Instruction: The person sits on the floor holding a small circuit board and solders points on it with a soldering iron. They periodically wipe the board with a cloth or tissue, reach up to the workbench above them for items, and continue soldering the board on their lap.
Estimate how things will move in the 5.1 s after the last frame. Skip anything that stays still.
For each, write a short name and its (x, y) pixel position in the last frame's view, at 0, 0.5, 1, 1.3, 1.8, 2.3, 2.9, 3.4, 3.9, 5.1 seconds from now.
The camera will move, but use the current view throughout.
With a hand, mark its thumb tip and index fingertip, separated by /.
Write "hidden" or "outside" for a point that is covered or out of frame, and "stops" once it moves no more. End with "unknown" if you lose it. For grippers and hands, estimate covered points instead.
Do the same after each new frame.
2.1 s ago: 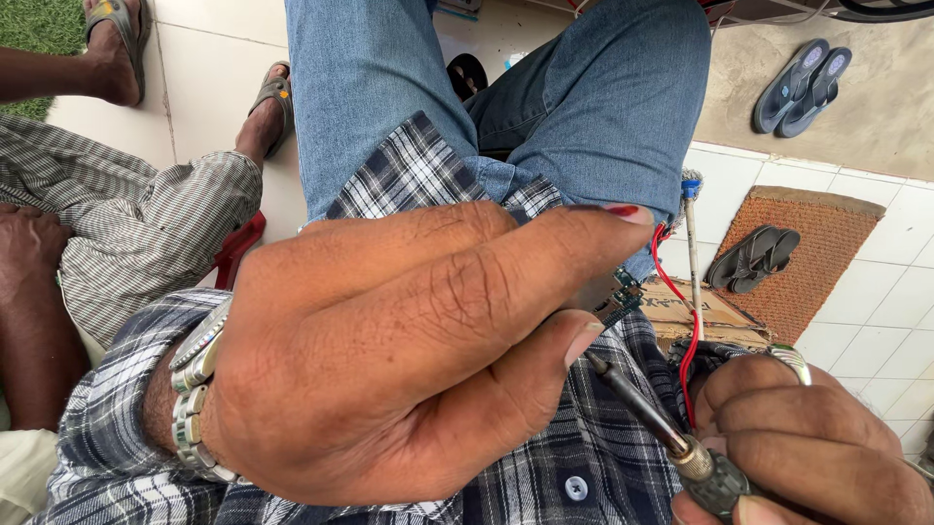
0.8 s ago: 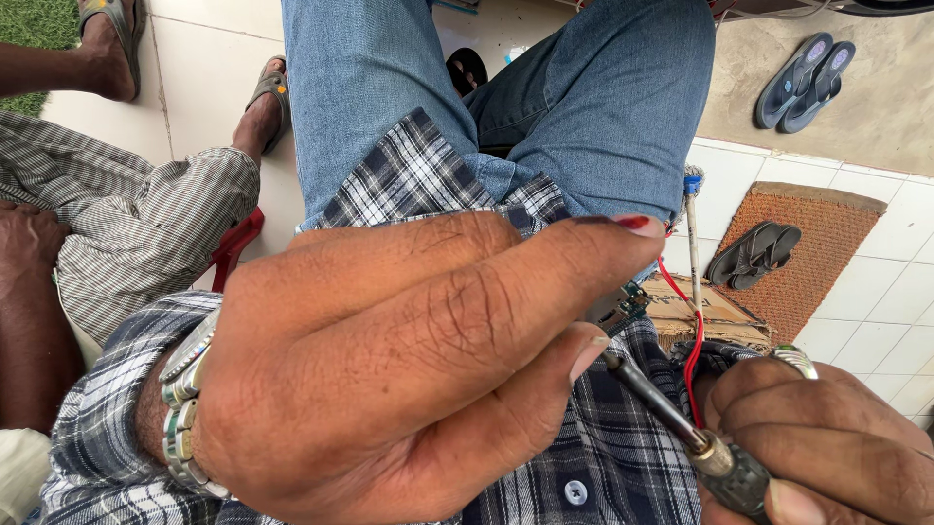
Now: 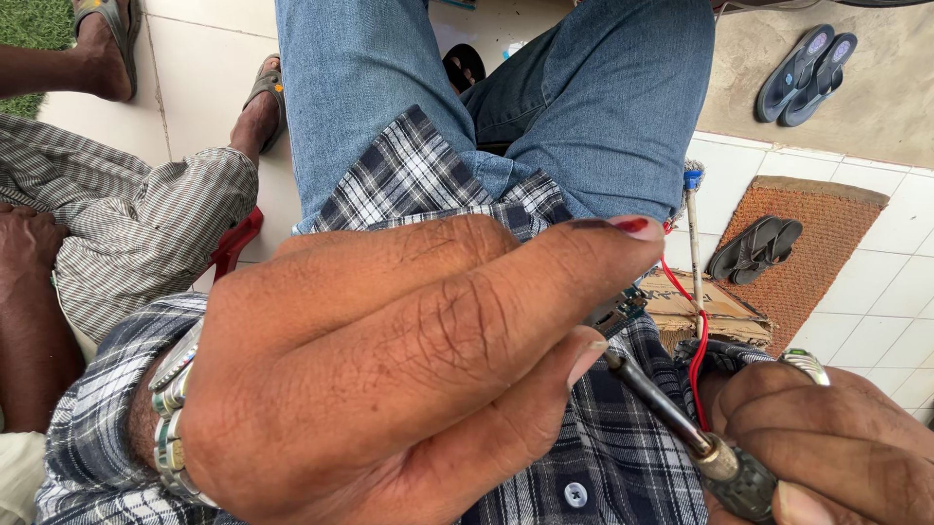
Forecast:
small green circuit board: (616, 311) (620, 312) (619, 310) (622, 309) (621, 308) (621, 308) (619, 305) (615, 302) (617, 303) (548, 239)
soldering iron with red cord: (740, 480) (737, 486) (746, 488) (740, 487) (746, 490) (752, 490) (818, 457) (853, 366) (798, 443) outside
left hand: (570, 317)/(626, 207) (571, 317)/(623, 207) (570, 326)/(615, 212) (573, 321)/(628, 208) (582, 320)/(629, 202) (580, 322)/(628, 206) (563, 310)/(638, 201) (574, 316)/(633, 206) (565, 309)/(618, 209) (549, 236)/(538, 149)
right hand: (776, 482)/(750, 437) (772, 488)/(752, 447) (729, 465)/(744, 445) (772, 478)/(764, 449) (707, 451)/(741, 448) (717, 438)/(751, 450) (834, 512)/(812, 447) (888, 397)/(858, 347) (775, 460)/(811, 402) outside

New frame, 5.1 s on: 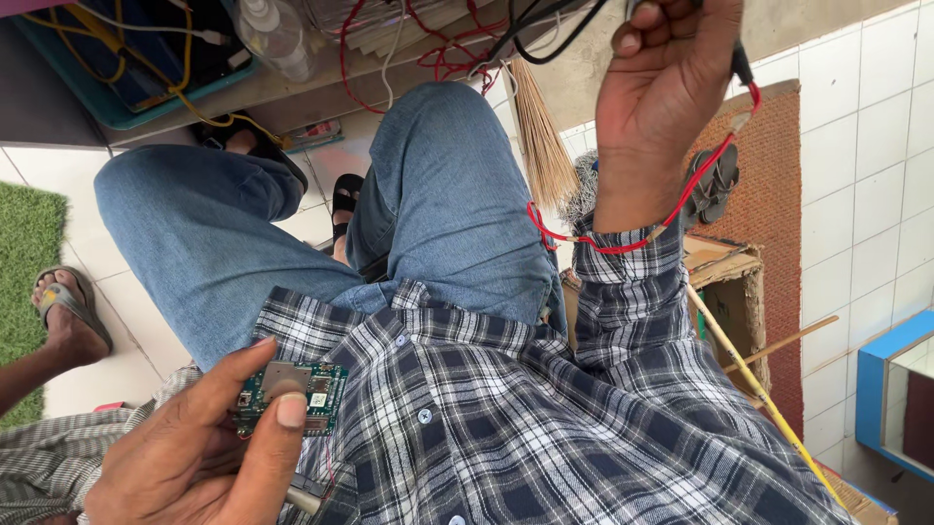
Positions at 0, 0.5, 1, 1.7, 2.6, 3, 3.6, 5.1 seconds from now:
small green circuit board: (292, 391) (275, 360) (274, 353) (273, 352) (275, 355) (284, 371) (266, 424) (190, 494)
soldering iron with red cord: (722, 29) outside outside outside outside (731, 130) (564, 175) (564, 468)
left hand: (291, 389)/(254, 343) (280, 369)/(245, 313) (278, 365)/(243, 309) (276, 364)/(242, 307) (280, 367)/(245, 307) (292, 377)/(257, 323) (273, 428)/(242, 374) (208, 501)/(161, 452)
right hand: outside outside outside outside outside (786, 130)/(729, 130) (593, 139)/(568, 152) (552, 452)/(572, 431)

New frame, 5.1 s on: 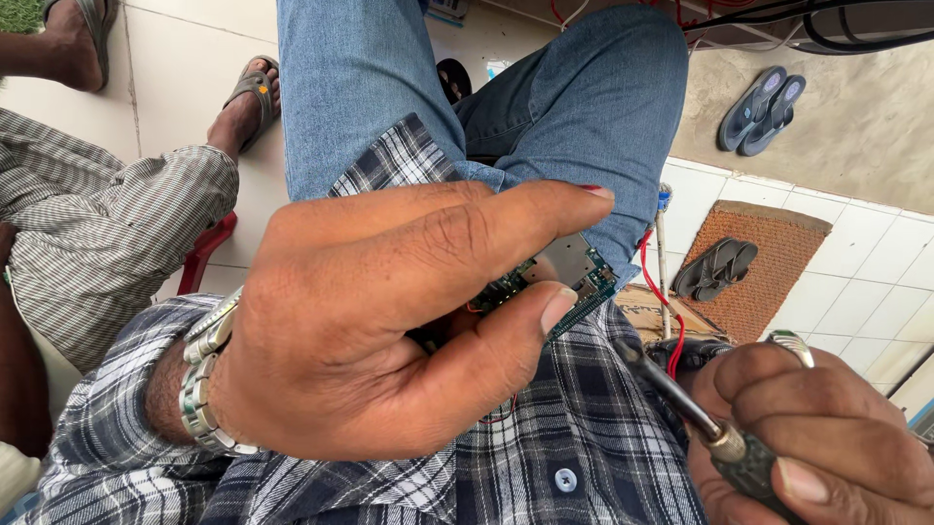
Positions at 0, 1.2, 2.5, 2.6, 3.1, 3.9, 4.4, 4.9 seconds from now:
small green circuit board: (558, 274) (574, 277) (581, 277) (583, 277) (577, 279) stops
soldering iron with red cord: (749, 464) (731, 455) (731, 460) (729, 460) (705, 467) (701, 477) (707, 475) (715, 476)
right hand: (751, 443)/(766, 431) (754, 454)/(775, 436) (737, 430)/(752, 421) (736, 435)/(759, 427) (720, 449)/(742, 437) (703, 463)/(734, 441) (670, 432)/(722, 436) (669, 421)/(720, 438)

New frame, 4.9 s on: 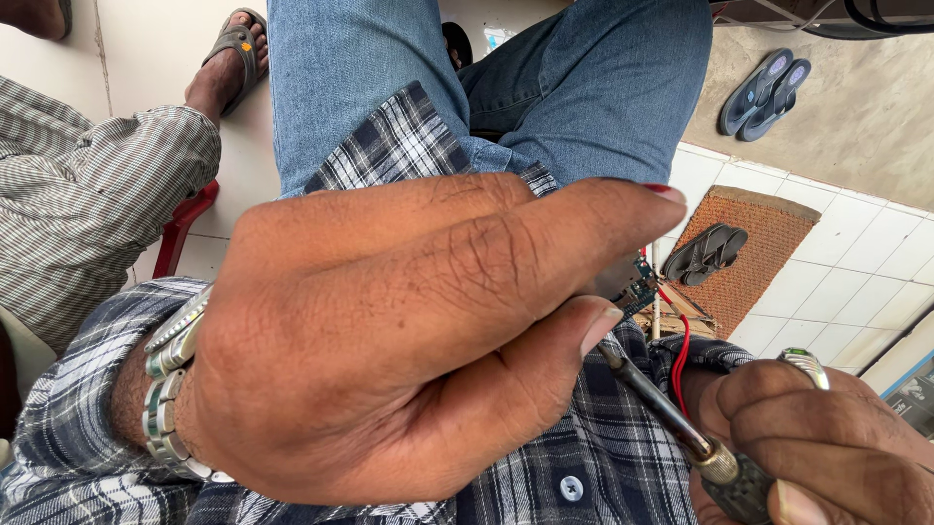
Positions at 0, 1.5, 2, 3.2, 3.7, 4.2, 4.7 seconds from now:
soldering iron with red cord: (738, 486) (735, 483) (741, 486) (781, 478) stops
right hand: (690, 425)/(745, 445) (724, 430)/(751, 444) (691, 412)/(754, 448) (746, 442)/(771, 460) (749, 442)/(773, 453) (778, 481)/(773, 456) (773, 468)/(770, 452)

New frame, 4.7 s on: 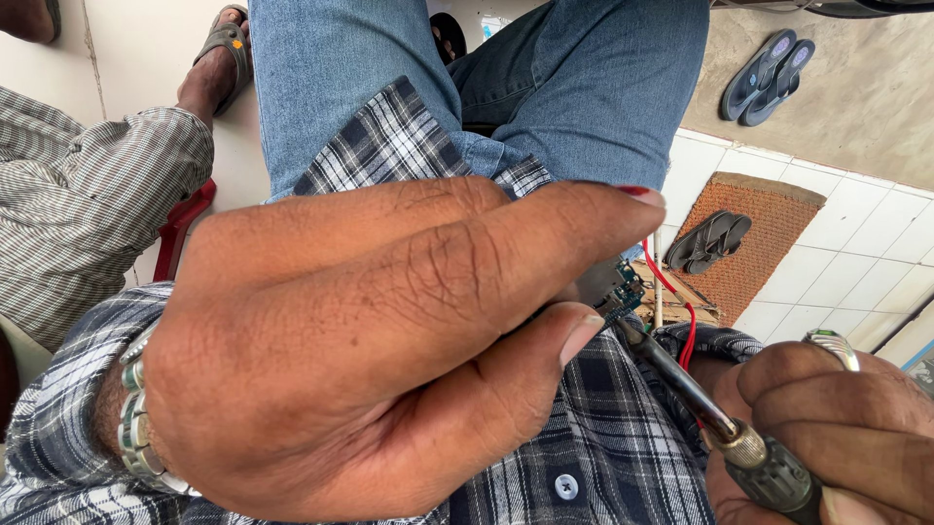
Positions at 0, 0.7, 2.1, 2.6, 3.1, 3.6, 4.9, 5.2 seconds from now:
soldering iron with red cord: (769, 472) (771, 473) (776, 470) (774, 472) (789, 476) (778, 473) (775, 473) (774, 395)
left hand: (562, 309)/(629, 196) (563, 306)/(630, 192) (559, 307)/(633, 193) (562, 308)/(633, 198) (557, 304)/(634, 193) (557, 309)/(630, 199) (554, 301)/(634, 194) (553, 327)/(638, 203)
right hand: (765, 469)/(764, 451) (771, 479)/(768, 452) (769, 497)/(773, 457) (770, 496)/(775, 453) (783, 496)/(786, 458) (778, 498)/(775, 456) (732, 466)/(764, 465) (716, 373)/(801, 359)

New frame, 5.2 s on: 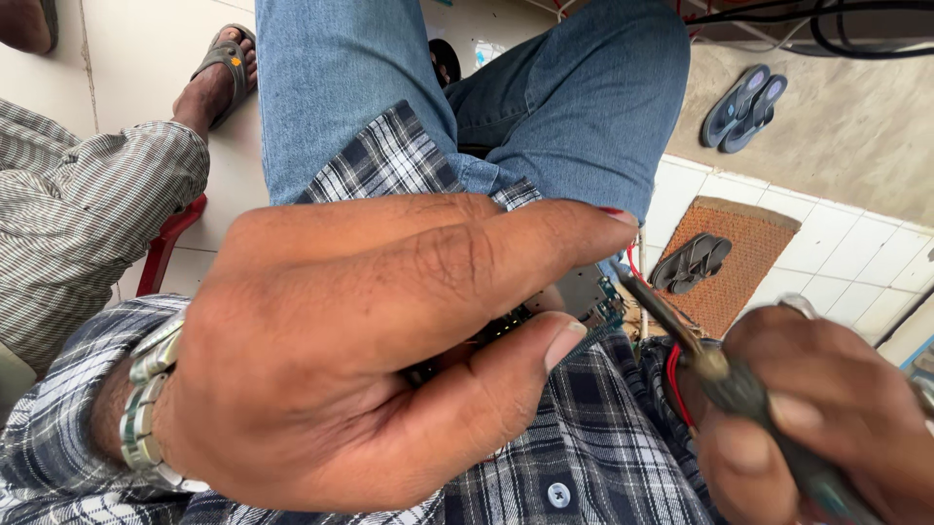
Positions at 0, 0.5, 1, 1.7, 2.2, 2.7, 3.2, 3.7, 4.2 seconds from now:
small green circuit board: (569, 299) (547, 374) (549, 372) (550, 374) (549, 366) (563, 336) (563, 325) stops
soldering iron with red cord: (738, 397) (654, 184) (656, 184) (659, 178) (876, 374) (823, 518) (804, 519) (798, 517) (893, 509)
left hand: (540, 329)/(613, 220) (503, 412)/(597, 324) (506, 412)/(597, 341) (503, 410)/(601, 357) (518, 409)/(618, 313) (553, 379)/(616, 265) (551, 367)/(605, 255) (553, 364)/(600, 255) (557, 359)/(616, 254)
right hand: (688, 378)/(762, 363) (650, 233)/(679, 198) (657, 241)/(676, 195) (665, 241)/(678, 189) (870, 398)/(881, 368) (768, 436)/(816, 467) (782, 402)/(816, 478) (744, 397)/(778, 421) (861, 498)/(864, 475)

